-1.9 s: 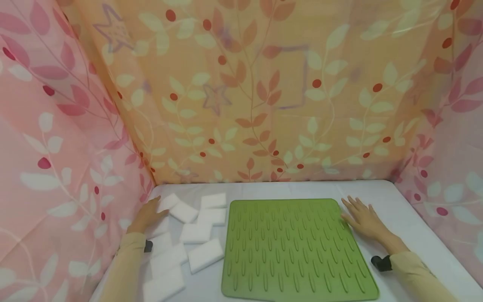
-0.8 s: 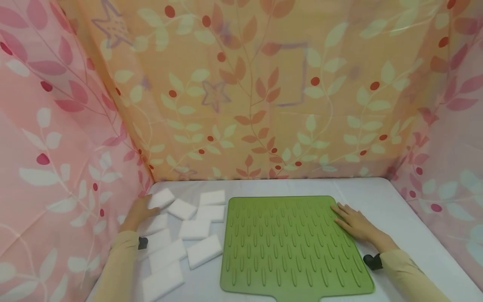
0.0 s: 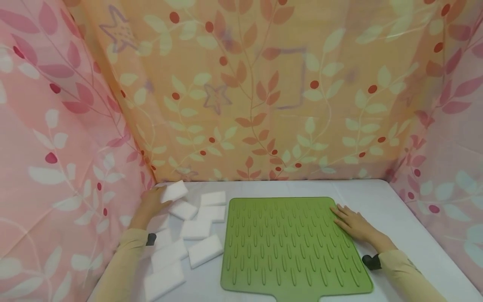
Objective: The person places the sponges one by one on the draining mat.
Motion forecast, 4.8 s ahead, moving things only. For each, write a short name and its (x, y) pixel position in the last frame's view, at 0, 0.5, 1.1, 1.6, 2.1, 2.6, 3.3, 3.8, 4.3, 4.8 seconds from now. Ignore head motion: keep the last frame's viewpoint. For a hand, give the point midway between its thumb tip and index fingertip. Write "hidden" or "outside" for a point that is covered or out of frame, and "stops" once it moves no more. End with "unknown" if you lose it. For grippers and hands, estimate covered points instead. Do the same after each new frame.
white rectangular sponge: (174, 191) (187, 191) (209, 195) (228, 197) (239, 201) (243, 204) stops
left hand: (165, 194) (180, 194) (203, 197) (223, 198) (234, 201) (238, 204) (239, 205) (229, 201) (219, 202) (212, 206)

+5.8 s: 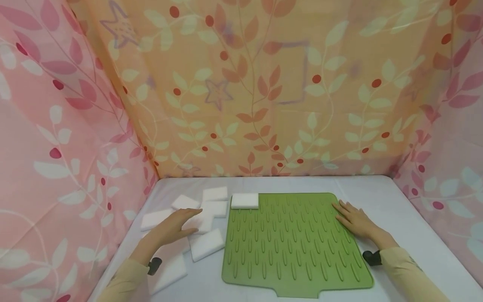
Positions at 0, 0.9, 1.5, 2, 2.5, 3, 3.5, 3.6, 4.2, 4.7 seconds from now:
white rectangular sponge: (168, 273) (168, 273) (168, 273) (172, 269) (173, 268) (176, 259) (185, 245) (187, 241) (203, 230) (220, 223)
left hand: (197, 222) (183, 248) (178, 264) (178, 270) (178, 270) (181, 260) (189, 244) (192, 241) (209, 229) (226, 225)

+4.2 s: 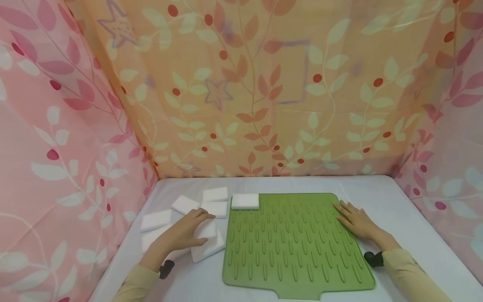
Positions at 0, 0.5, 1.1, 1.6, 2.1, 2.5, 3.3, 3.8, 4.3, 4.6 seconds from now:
white rectangular sponge: (203, 232) (220, 225) (235, 222) (242, 220) (245, 219) stops
left hand: (209, 230) (226, 226) (241, 223) (249, 222) (252, 221) (252, 220) (248, 219) (239, 216) (227, 206) (222, 200)

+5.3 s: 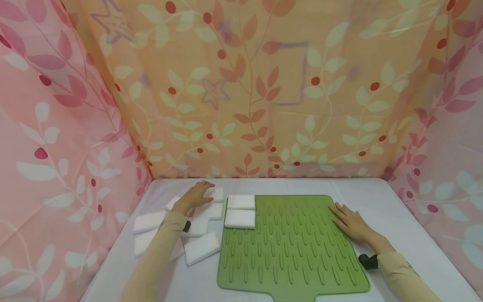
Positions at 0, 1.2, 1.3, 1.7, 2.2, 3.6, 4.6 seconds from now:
white rectangular sponge: (215, 195) (215, 193) (214, 193) (213, 192) (212, 195) (224, 209) (235, 230)
left hand: (212, 193) (212, 194) (212, 193) (211, 193) (211, 194) (225, 209) (236, 230)

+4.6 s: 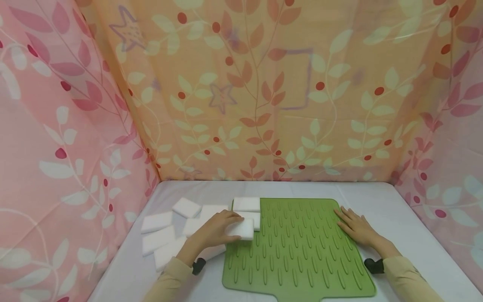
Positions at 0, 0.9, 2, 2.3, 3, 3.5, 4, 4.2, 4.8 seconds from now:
white rectangular sponge: (240, 230) (245, 241) stops
left hand: (241, 230) (248, 242) (249, 243) (248, 243) (234, 243) (219, 244) (212, 247) (210, 249) (207, 248)

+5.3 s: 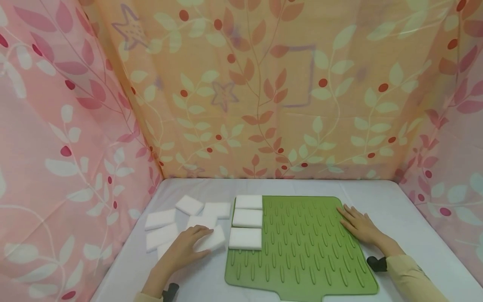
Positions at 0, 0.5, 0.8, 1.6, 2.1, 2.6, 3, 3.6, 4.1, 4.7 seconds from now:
white rectangular sponge: (211, 240) (220, 239) (227, 242) (243, 255) (244, 261) stops
left hand: (210, 243) (220, 243) (227, 246) (243, 260) (246, 264) (246, 265) (242, 264) (222, 255) (200, 252) (181, 250)

